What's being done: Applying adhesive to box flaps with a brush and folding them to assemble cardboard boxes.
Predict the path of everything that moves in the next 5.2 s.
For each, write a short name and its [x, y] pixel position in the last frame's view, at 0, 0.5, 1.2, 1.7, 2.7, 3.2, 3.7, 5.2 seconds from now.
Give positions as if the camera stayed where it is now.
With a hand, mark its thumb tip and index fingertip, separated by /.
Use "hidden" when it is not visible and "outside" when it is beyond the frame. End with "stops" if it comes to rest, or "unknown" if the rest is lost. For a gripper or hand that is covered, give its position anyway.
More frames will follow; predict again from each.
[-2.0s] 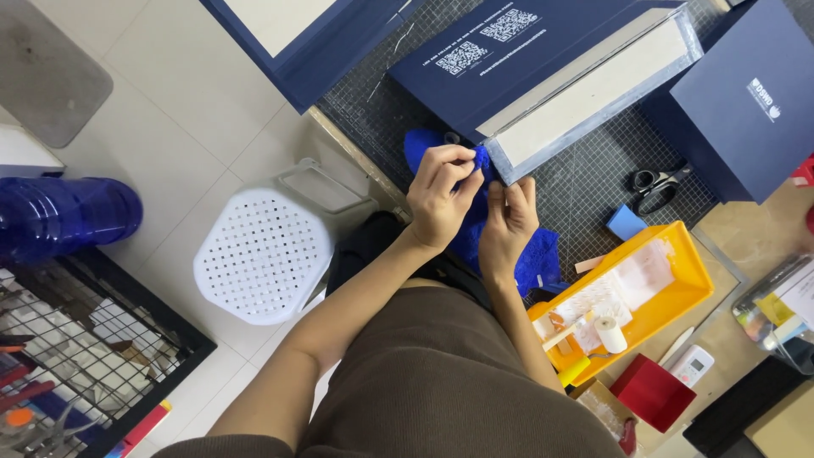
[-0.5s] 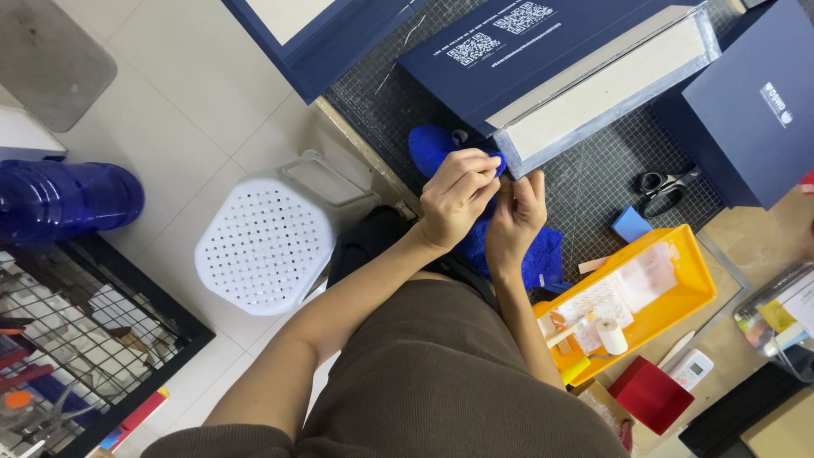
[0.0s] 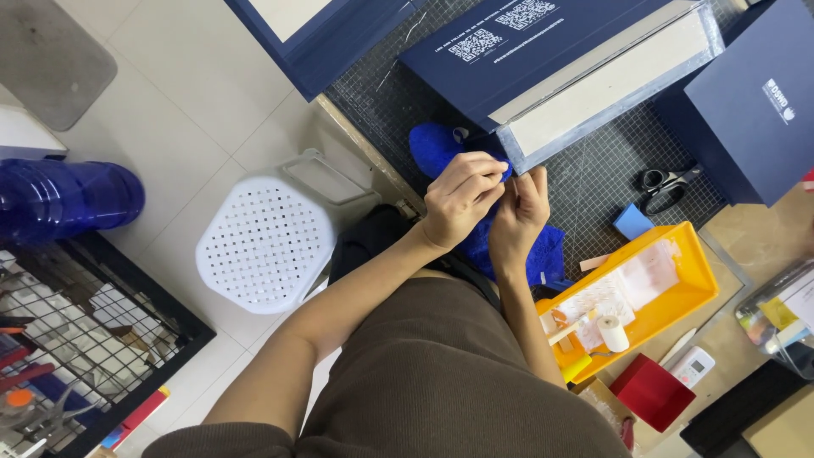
blue fluffy cloth: [481, 234] [478, 241] hidden [702, 167] outside outside outside outside
navy box with QR-code lid: [557, 71] [557, 73] [574, 73] [574, 73] [577, 70] [589, 85] [601, 89] [590, 49]
left hand: [504, 162]/[504, 181] [511, 171]/[511, 188] [525, 277]/[526, 275] [457, 128]/[463, 119] [523, 146]/[518, 162] [531, 161]/[536, 163] [540, 163]/[543, 168] [508, 120]/[488, 126]
right hand: [510, 182]/[502, 178] [511, 184]/[502, 178] [496, 234]/[507, 204] [728, 191]/[738, 174] [567, 189]/[586, 206] [569, 193]/[580, 217] [580, 207]/[587, 232] [662, 113]/[727, 83]

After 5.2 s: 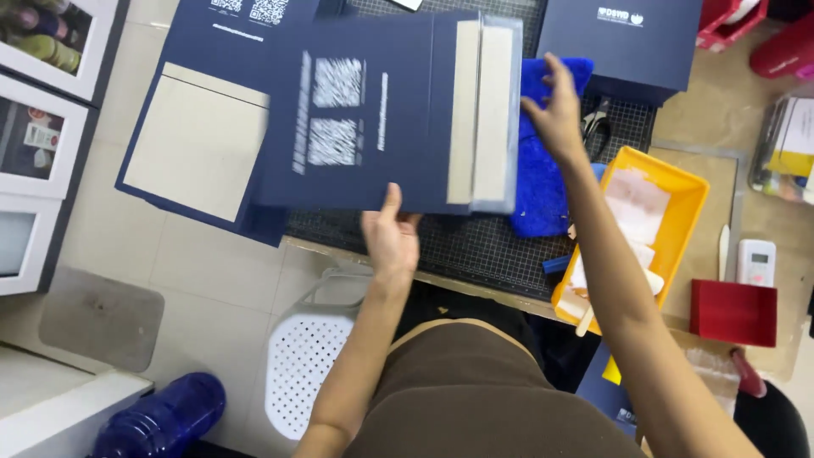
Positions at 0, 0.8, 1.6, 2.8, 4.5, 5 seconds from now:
navy box with QR-code lid: [407, 114] [384, 188] [415, 228] [404, 198] [440, 182] [454, 184]
left hand: [395, 187]/[389, 197] [292, 176]/[298, 177] [350, 195]/[355, 187] [435, 273]/[468, 268] [475, 162]/[473, 156] [442, 146]/[437, 142]
right hand: [520, 100]/[546, 53] [454, 154]/[464, 157] [457, 170]/[468, 137] [482, 168]/[470, 137] unknown

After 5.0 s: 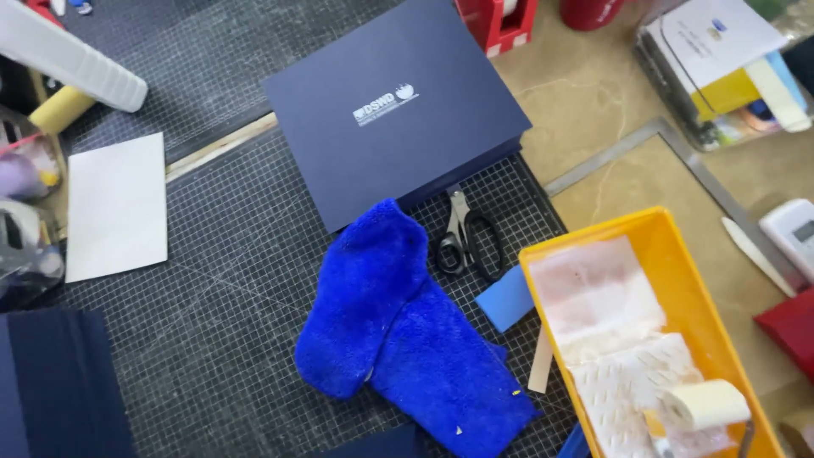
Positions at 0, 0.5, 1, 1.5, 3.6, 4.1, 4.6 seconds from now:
navy box with QR-code lid: [369, 445] outside outside outside outside outside outside
left hand: [326, 379]/[320, 373] [343, 376]/[335, 375] outside outside [328, 456]/[285, 449] unknown

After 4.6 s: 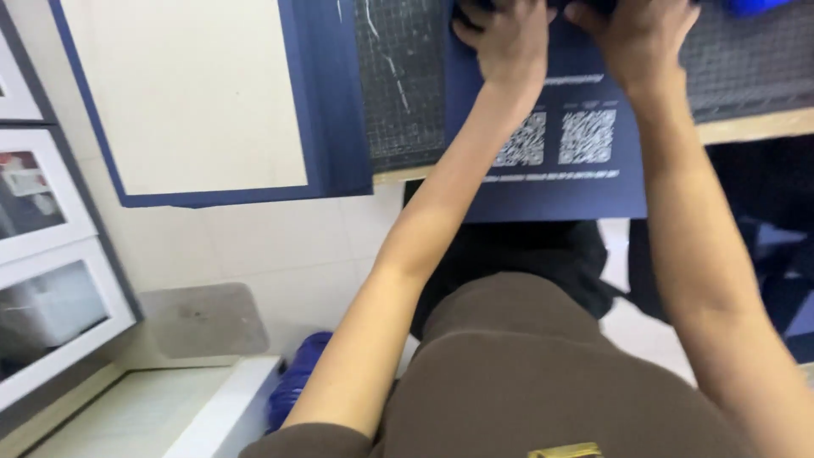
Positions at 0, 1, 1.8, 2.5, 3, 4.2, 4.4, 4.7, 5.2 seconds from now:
navy box with QR-code lid: [562, 70] [571, 12] [540, 15] [557, 6] outside outside outside outside outside
left hand: [545, 8]/outside outside outside [496, 7]/outside outside outside outside outside outside
right hand: [574, 11]/outside outside [550, 4]/outside outside outside outside outside outside outside

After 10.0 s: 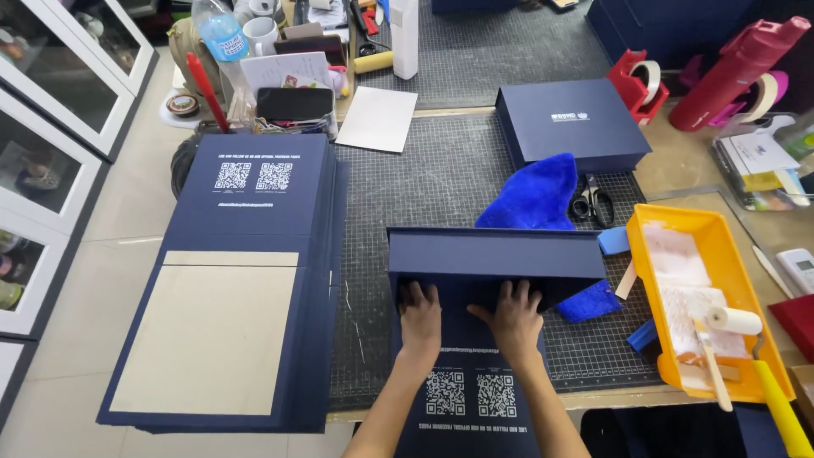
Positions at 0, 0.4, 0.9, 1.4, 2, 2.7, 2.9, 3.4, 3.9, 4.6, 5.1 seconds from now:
left hand: [436, 309]/[427, 297] [435, 311]/[426, 299] [420, 302]/[425, 298] [429, 305]/[425, 294] [435, 303]/[427, 296] [436, 306]/[427, 294] [434, 309]/[427, 297] [425, 300]/[428, 297] [427, 302]/[429, 298] [428, 303]/[430, 301] [433, 302]/[432, 300]

